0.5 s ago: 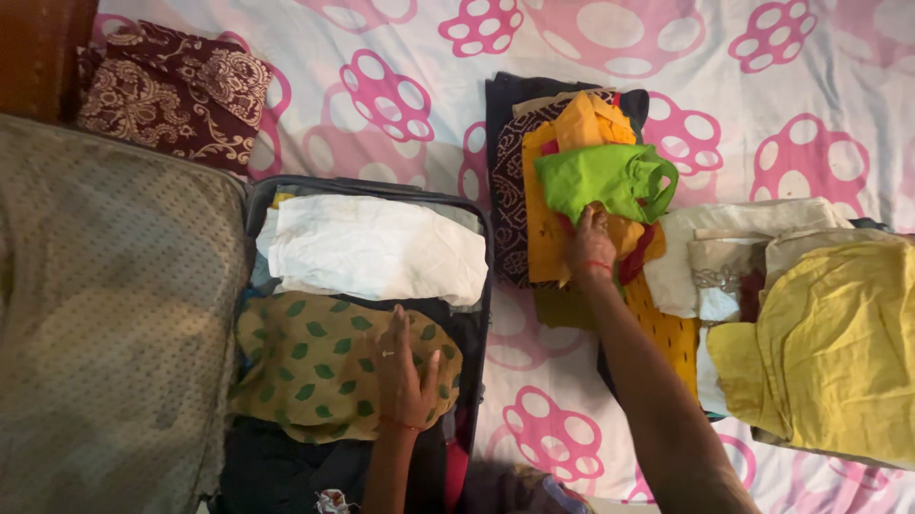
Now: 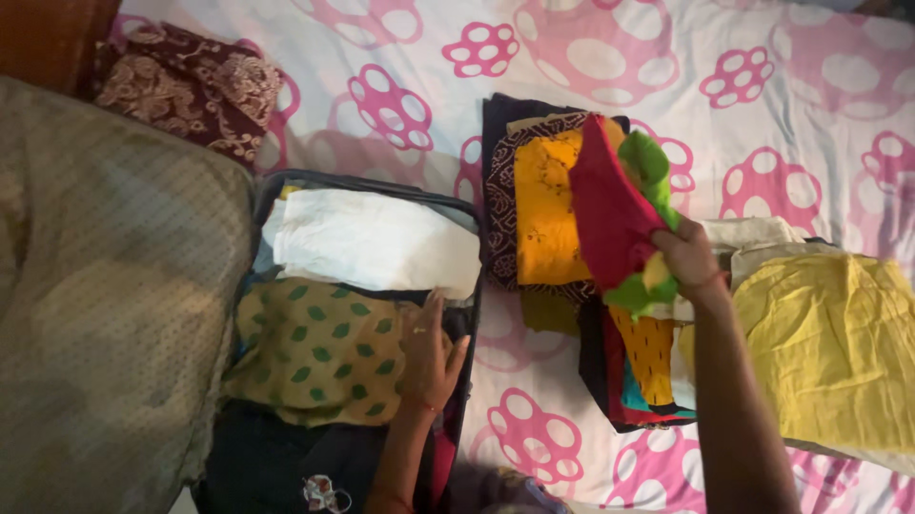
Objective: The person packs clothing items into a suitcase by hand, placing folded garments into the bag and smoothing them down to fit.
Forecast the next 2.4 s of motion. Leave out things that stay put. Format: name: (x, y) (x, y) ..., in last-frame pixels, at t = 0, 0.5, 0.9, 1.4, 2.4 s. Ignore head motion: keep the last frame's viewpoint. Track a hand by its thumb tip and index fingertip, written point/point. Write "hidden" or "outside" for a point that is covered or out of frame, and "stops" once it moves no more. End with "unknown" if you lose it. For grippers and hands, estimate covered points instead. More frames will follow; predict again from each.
bundle of pink, green and yellow garments: (625, 214) (526, 340) (294, 457) (297, 494) (311, 469)
left hand: (467, 336)/(438, 296) (407, 318)/(404, 285) (393, 399)/(409, 362) (263, 485)/(283, 446) (240, 495)/(209, 494)
right hand: (651, 236)/(639, 230) (627, 357)/(596, 331) (366, 450)/(333, 430) (330, 488)/(305, 469) (380, 457)/(368, 411)

